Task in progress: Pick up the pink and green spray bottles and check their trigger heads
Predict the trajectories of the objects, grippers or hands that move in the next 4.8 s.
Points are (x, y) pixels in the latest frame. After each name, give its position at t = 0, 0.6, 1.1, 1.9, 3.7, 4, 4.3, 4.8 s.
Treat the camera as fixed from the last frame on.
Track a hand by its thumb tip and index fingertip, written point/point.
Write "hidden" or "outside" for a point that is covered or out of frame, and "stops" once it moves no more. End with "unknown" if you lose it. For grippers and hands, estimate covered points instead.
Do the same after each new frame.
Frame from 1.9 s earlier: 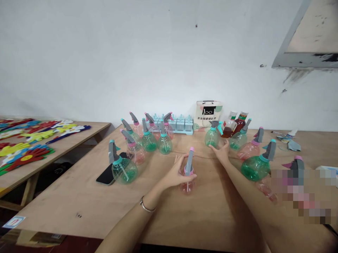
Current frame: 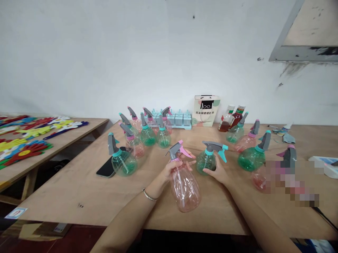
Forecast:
pink spray bottle: (183, 183) (187, 185) (185, 186) (152, 147) stops
light green spray bottle: (207, 160) (207, 160) (207, 160) (206, 160) (184, 174) (182, 175) (182, 181) (187, 180)
pink spray bottle: (270, 174) (270, 174) (270, 174) (270, 174) (270, 175) (239, 163) (215, 154) (215, 153)
left hand: (182, 164)/(186, 160) (187, 166)/(190, 163) (186, 167)/(188, 165) (159, 137)/(150, 133) (187, 172)/(196, 152) (190, 171)/(195, 149) (186, 158)/(195, 153) (184, 160)/(186, 155)
right hand: (203, 168)/(209, 150) (202, 168)/(209, 150) (202, 168)/(209, 151) (201, 168)/(208, 150) (270, 165)/(294, 167) unknown

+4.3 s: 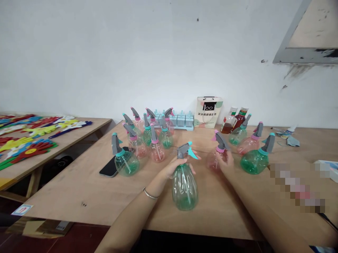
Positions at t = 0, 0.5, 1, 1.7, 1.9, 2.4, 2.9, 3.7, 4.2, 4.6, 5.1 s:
light green spray bottle: (184, 183) (190, 182) (189, 181) (189, 181) (190, 181) (160, 171) (150, 164) stops
pink spray bottle: (217, 155) (217, 155) (217, 155) (217, 156) (217, 156) (219, 157) (215, 158) (203, 164) (193, 165) (191, 177) (194, 186)
dark green spray bottle: (256, 160) (256, 160) (256, 160) (256, 160) (256, 160) (256, 160) (256, 160) (256, 160) (254, 159) (224, 155) (221, 155)
left hand: (188, 159)/(197, 155) (187, 161)/(188, 157) (191, 161)/(192, 156) (189, 159)/(190, 155) (189, 159)/(190, 156) (169, 157)/(164, 148) (155, 151)/(134, 145) (214, 157)/(199, 138) (199, 154)/(196, 144) (187, 152)/(194, 152) (191, 159)/(201, 160)
right hand: (216, 152)/(218, 149) (217, 153)/(219, 148) (217, 153)/(218, 148) (217, 153)/(219, 148) (217, 154)/(219, 148) (217, 153)/(218, 148) (218, 154)/(216, 149) (207, 165)/(201, 155) (261, 151)/(282, 149) (221, 156)/(232, 147) (217, 157)/(228, 146)

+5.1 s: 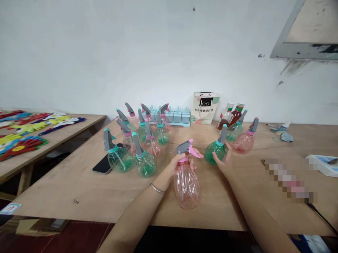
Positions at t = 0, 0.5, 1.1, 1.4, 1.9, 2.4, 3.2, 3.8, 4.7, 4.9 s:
pink spray bottle: (186, 181) (184, 184) (184, 179) (191, 165) (185, 154) (184, 134) (181, 120) stops
dark green spray bottle: (217, 150) (216, 149) (216, 149) (216, 149) (216, 149) (216, 150) (205, 149) (186, 160) (184, 175) (184, 181)
left hand: (185, 154)/(196, 155) (185, 158)/(195, 157) (183, 155)/(194, 156) (195, 155)/(196, 147) (187, 154)/(175, 137) (187, 143)/(175, 133) (185, 132)/(174, 127) (195, 158)/(192, 137) (187, 162)/(191, 149) (184, 168)/(192, 156)
right hand: (212, 152)/(223, 142) (213, 153)/(223, 142) (212, 152)/(223, 141) (212, 152)/(223, 142) (212, 152)/(222, 142) (211, 152)/(220, 142) (204, 153)/(208, 143) (191, 166)/(187, 156) unknown

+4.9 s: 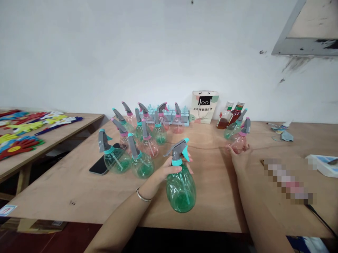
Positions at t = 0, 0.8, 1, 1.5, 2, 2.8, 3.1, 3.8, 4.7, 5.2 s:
dark green spray bottle: (181, 183) (179, 176) (179, 179) (182, 175) (181, 156) (178, 131) stops
pink spray bottle: (239, 141) (207, 146) (206, 146) (206, 146) (206, 146) (205, 147) (203, 153) (189, 162) (186, 162) (177, 171)
light green spray bottle: (234, 129) (234, 129) (234, 129) (234, 129) (234, 129) (234, 129) (234, 129) (234, 129) (217, 139) (207, 148)
left hand: (181, 170)/(190, 157) (176, 162)/(183, 150) (178, 165)/(185, 151) (182, 164)/(188, 152) (185, 149)/(177, 135) (185, 127)/(170, 118) (206, 148)/(189, 130) (194, 159)/(185, 138) (191, 160)/(191, 144) (178, 161)/(184, 155)
right hand: (228, 145)/(247, 143) (203, 157)/(211, 143) (203, 158)/(211, 143) (203, 158)/(211, 143) (202, 157)/(210, 143) (202, 157)/(210, 144) (199, 164)/(203, 147) (231, 137)/(245, 137) (212, 145)/(223, 141) (203, 157)/(212, 148)

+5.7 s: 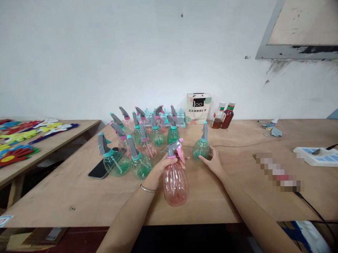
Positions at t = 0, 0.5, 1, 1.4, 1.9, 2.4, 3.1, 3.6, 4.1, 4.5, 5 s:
pink spray bottle: (175, 179) (176, 179) (179, 181) (177, 188) (170, 150) (168, 144) stops
light green spray bottle: (202, 146) (201, 147) (201, 146) (201, 148) (200, 147) (198, 149) (188, 160) (180, 179) stops
left hand: (177, 159)/(182, 158) (178, 161)/(183, 159) (179, 162)/(187, 160) (182, 168)/(188, 169) (176, 143)/(167, 132) (174, 143)/(165, 137) (195, 156)/(182, 140) (183, 157)/(189, 154) (185, 156)/(187, 155) stops
right hand: (199, 155)/(207, 146) (199, 156)/(207, 146) (199, 156)/(206, 146) (199, 156)/(206, 146) (199, 156)/(206, 146) (198, 158)/(203, 147) (196, 171)/(192, 156) (198, 161)/(200, 152) stops

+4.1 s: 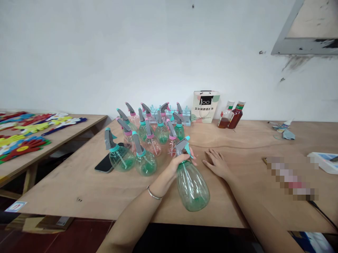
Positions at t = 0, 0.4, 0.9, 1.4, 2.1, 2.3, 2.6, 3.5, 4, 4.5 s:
dark green spray bottle: (179, 129) (179, 129) (179, 129) (179, 129) (179, 129) (179, 129) (179, 129) (179, 129) (179, 130) (180, 138)
pink spray bottle: (173, 141) (173, 141) (173, 141) (173, 141) (173, 141) (173, 141) (173, 141) (198, 158) (207, 173) (203, 171)
light green spray bottle: (191, 181) (192, 181) (190, 181) (192, 175) (219, 142) (234, 133) (239, 128) stops
left hand: (191, 156)/(192, 155) (191, 157)/(192, 156) (190, 157)/(192, 157) (194, 156)/(195, 152) (182, 147)/(167, 136) (182, 145)/(165, 133) (182, 147)/(167, 135) (200, 165)/(194, 153) (184, 136)/(172, 126) (185, 147)/(175, 136)
right hand: (203, 161)/(204, 152) (203, 160)/(205, 153) (203, 161)/(205, 153) (207, 158)/(205, 152) (213, 147)/(223, 141) (227, 136)/(238, 134) (230, 133)/(248, 133) (194, 149)/(191, 139) (200, 142)/(193, 150) (203, 138)/(198, 144)

